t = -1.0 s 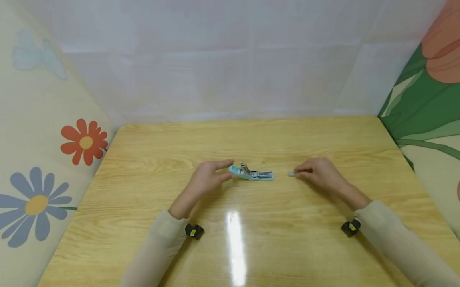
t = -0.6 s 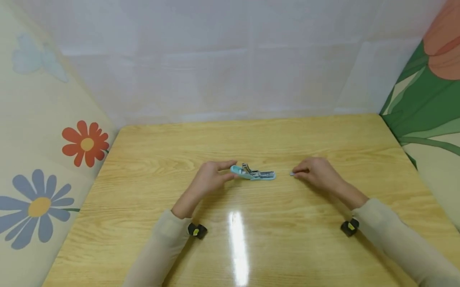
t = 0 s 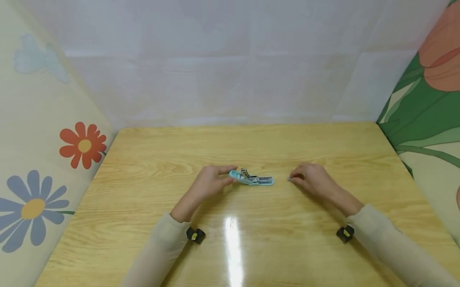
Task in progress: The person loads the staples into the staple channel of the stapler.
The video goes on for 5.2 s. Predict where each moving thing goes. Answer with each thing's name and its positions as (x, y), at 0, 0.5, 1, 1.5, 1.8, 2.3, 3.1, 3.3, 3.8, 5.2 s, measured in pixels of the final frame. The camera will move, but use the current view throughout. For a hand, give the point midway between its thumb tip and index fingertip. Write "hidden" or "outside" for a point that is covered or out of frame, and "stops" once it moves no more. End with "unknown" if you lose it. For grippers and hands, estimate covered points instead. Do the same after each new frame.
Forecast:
small light blue stapler: (252, 179) (252, 179) (252, 179) (252, 179) (253, 179) (253, 179) (252, 179) (252, 179) (252, 179) (261, 178)
strip of silver staples: (290, 179) (292, 167) (287, 165) (277, 167) (270, 171) (268, 174) (264, 179) (264, 179) (265, 179) hidden
left hand: (223, 172) (223, 172) (222, 174) (222, 173) (222, 174) (223, 173) (223, 173) (224, 173) (223, 174) (247, 171)
right hand: (275, 177) (276, 167) (271, 165) (260, 167) (254, 170) (252, 173) (249, 179) (249, 179) (251, 179) (255, 178)

